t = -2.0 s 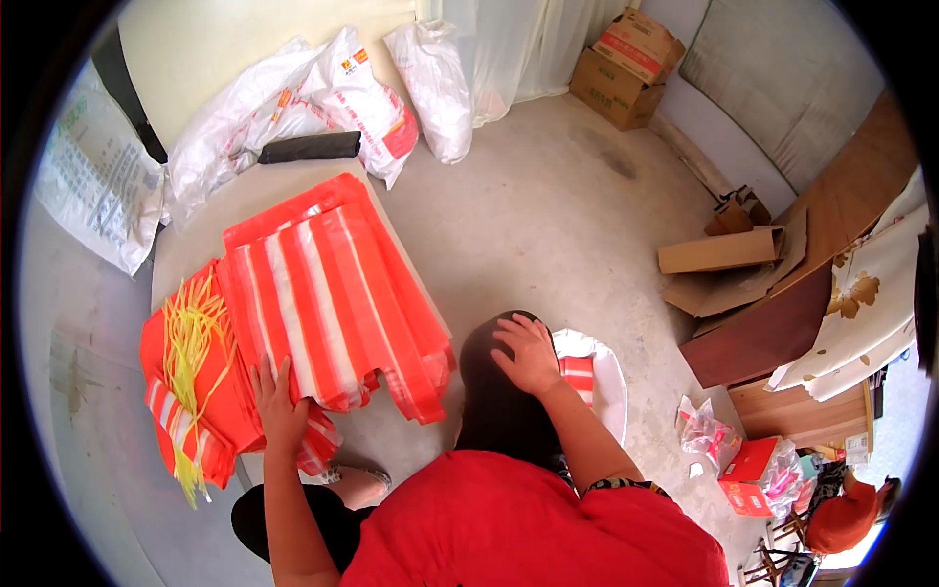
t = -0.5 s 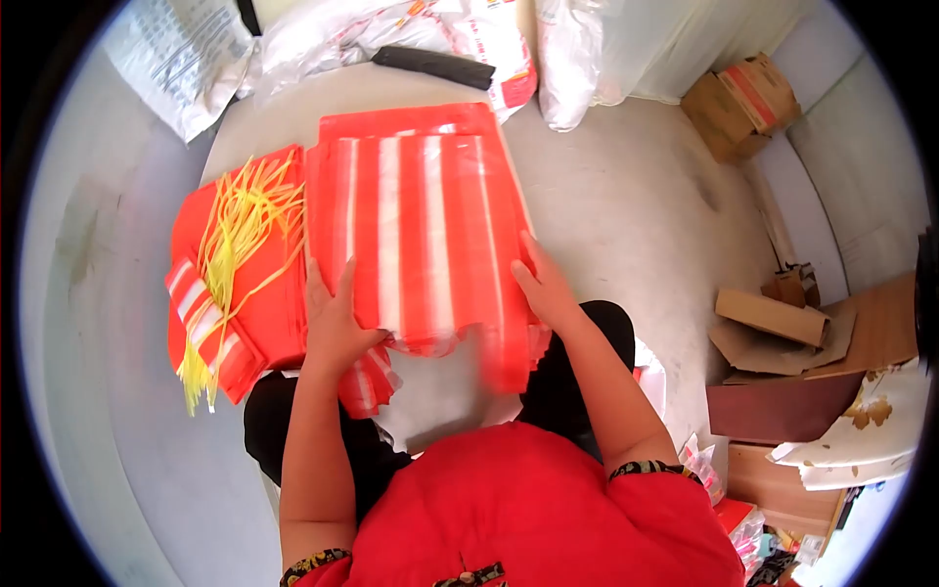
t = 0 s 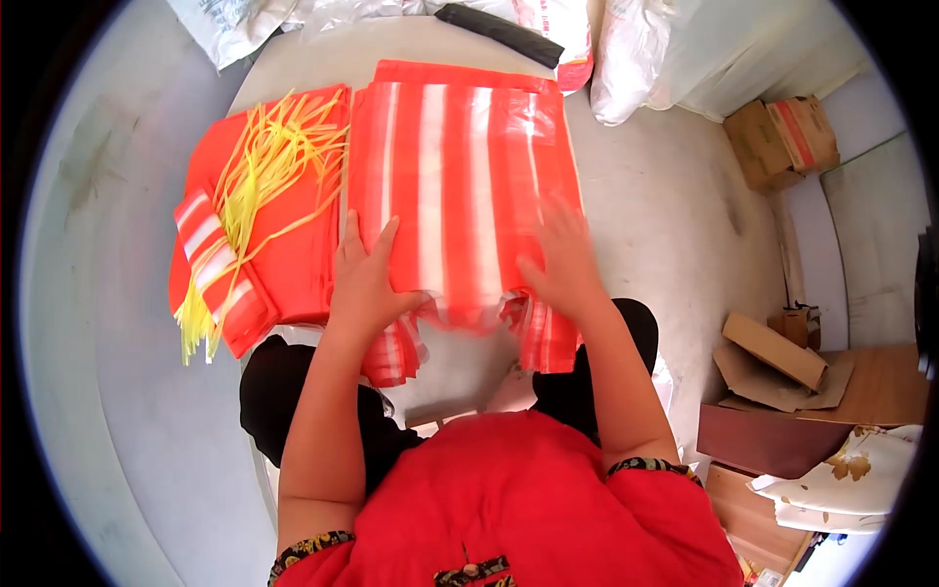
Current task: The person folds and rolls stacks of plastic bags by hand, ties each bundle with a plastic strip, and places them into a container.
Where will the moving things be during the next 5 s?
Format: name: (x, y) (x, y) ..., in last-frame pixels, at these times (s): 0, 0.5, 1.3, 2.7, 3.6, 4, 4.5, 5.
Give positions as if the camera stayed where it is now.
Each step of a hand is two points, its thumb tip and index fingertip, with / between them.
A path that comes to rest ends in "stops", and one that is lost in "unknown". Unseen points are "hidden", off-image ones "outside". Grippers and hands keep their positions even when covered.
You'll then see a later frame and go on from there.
red and white striped plastic bags: (458, 198) (458, 198) (462, 195) (448, 192) (447, 182) stops
left hand: (421, 300)/(392, 218) (424, 299)/(411, 225) (445, 288)/(449, 273) (362, 307)/(342, 255) (371, 268)/(365, 256) (437, 283)/(450, 264) (450, 290)/(461, 277) (439, 299)/(459, 278)
right hand: (527, 256)/(524, 212) (505, 303)/(478, 284) (476, 291)/(470, 264) (478, 267)/(466, 264) (451, 271)/(455, 245) (473, 268)/(474, 248) (494, 312)/(476, 305) (479, 294)/(469, 278)

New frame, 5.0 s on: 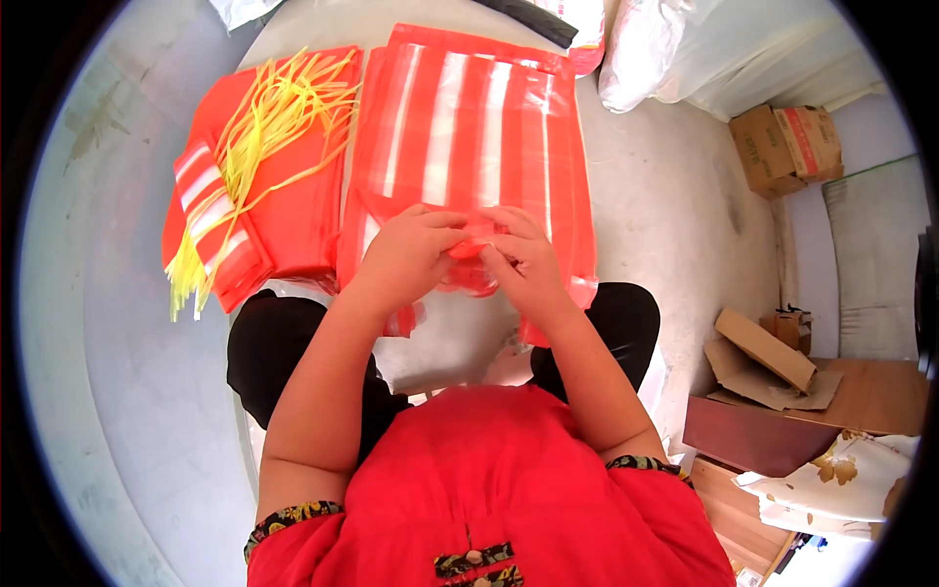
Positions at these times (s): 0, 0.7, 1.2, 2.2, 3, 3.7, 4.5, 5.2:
left hand: (443, 254)/(465, 234) (454, 227)/(452, 234) (440, 256)/(471, 239) (440, 267)/(467, 251) (443, 261)/(472, 240) (443, 260)/(466, 245) (452, 258)/(472, 240) (461, 225)/(460, 214)
right hand: (485, 250)/(475, 234) (581, 209)/(588, 185) (555, 301)/(578, 251) (508, 223)/(483, 191) (494, 215)/(488, 185) (508, 206)/(498, 179) (487, 222)/(487, 203) (490, 266)/(482, 245)

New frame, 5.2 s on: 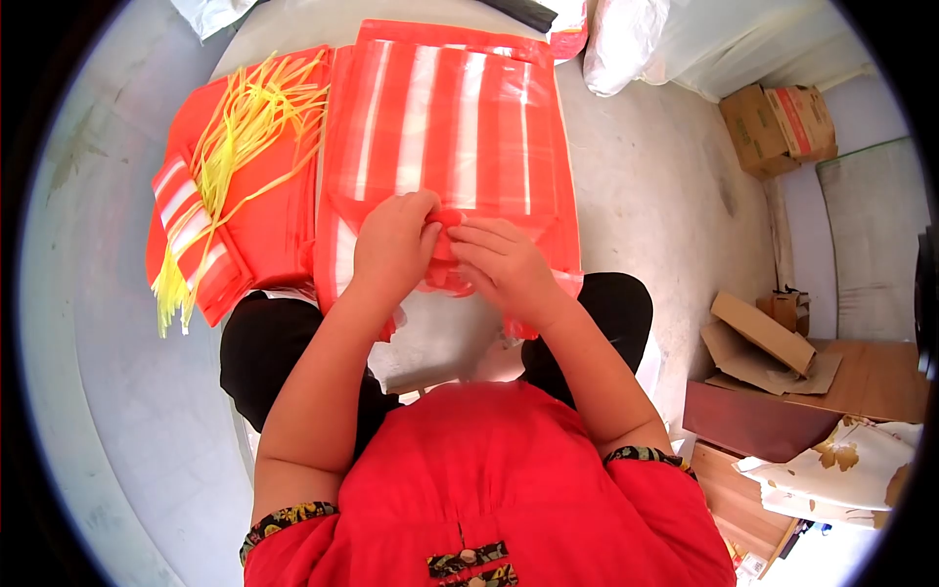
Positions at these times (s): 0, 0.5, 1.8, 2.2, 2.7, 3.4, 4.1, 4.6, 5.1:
red and white striped plastic bags: (437, 144) (441, 147) (440, 146) (440, 147) (437, 173) (436, 178) (432, 178) (433, 179) (458, 220)
left hand: (434, 225)/(432, 213) (427, 228)/(433, 218) (410, 247)/(430, 211) (399, 238)/(422, 207) (372, 241)/(365, 228) (365, 218)/(349, 218) (358, 266)/(368, 220) (351, 256)/(364, 219) (365, 239)/(363, 237)
right hand: (466, 266)/(456, 245) (475, 257)/(460, 230) (486, 244)/(461, 220) (485, 232)/(463, 211) (502, 228)/(491, 221) (523, 226)/(519, 204) (541, 247)/(515, 215) (547, 234)/(530, 212) (567, 234)/(565, 218)

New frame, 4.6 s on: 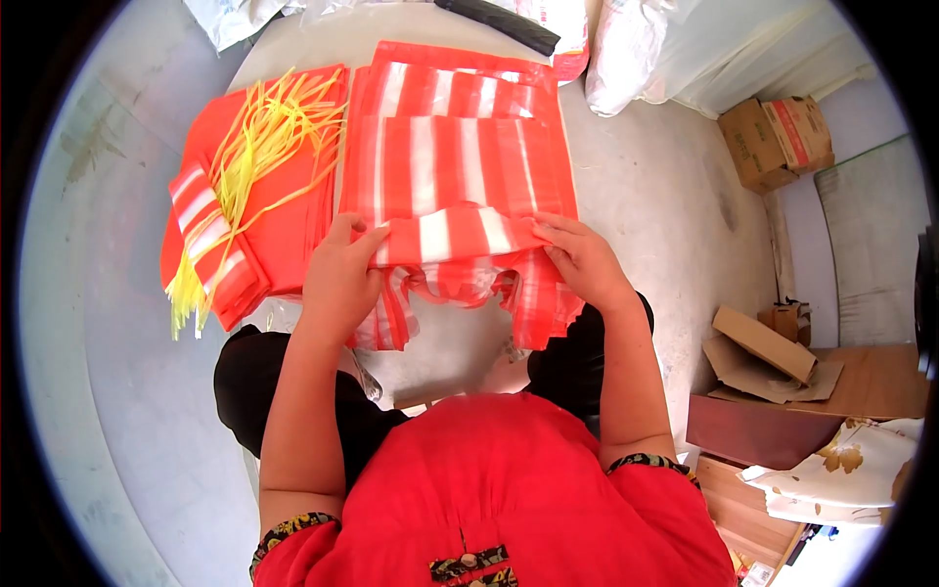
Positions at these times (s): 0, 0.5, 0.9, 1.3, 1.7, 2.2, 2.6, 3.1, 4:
red and white striped plastic bags: (448, 195) (471, 234) (471, 231) (468, 228) (467, 230) (467, 228) (462, 228) (461, 224) (461, 207)
left hand: (370, 266)/(383, 231) (384, 249)/(382, 248) (379, 226)/(371, 223) (378, 210)/(361, 197) (378, 209)/(365, 201) (416, 269)/(425, 223) (391, 261)/(394, 211) (375, 247)/(391, 213) (404, 225)/(422, 189)
right hand: (553, 248)/(537, 227) (571, 248)/(569, 233) (572, 242)/(571, 216) (563, 235)/(555, 222) (559, 236)/(556, 222) (514, 276)/(513, 223) (540, 264)/(524, 215) (552, 256)/(528, 217) (509, 224)/(489, 195)

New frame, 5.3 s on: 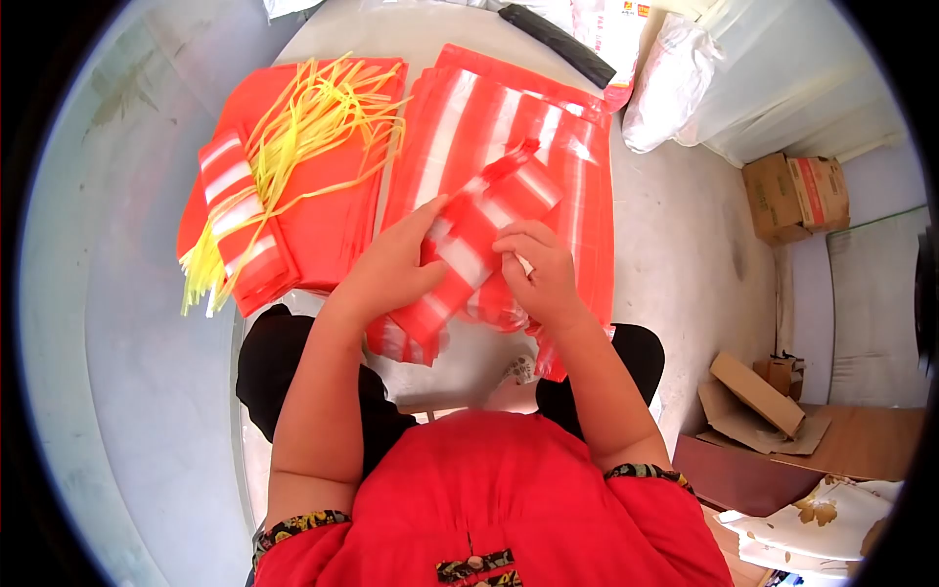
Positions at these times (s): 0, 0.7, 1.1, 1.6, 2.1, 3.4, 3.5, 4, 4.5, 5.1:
red and white striped plastic bags: (472, 242) (473, 236) (473, 239) (468, 229) (473, 231) (454, 234) (453, 233) (459, 239) (454, 248) (443, 243)
yellow plastic tie strip: hidden hidden hidden hidden hidden (299, 200) (298, 201) (370, 197) (395, 204) (377, 230)
left hand: (441, 263)/(440, 200) (419, 263)/(452, 224) (430, 274)/(455, 238) (447, 297)/(456, 252) unknown
right hand: (502, 264)/(489, 247) (471, 248)/(468, 233) (523, 216)/(534, 187) (444, 261)/(436, 212) (485, 177)/(502, 145) (443, 235)/(486, 167) (438, 238)/(486, 170) (452, 216)/(500, 182) (463, 230)/(502, 183) (529, 255)/(533, 253)

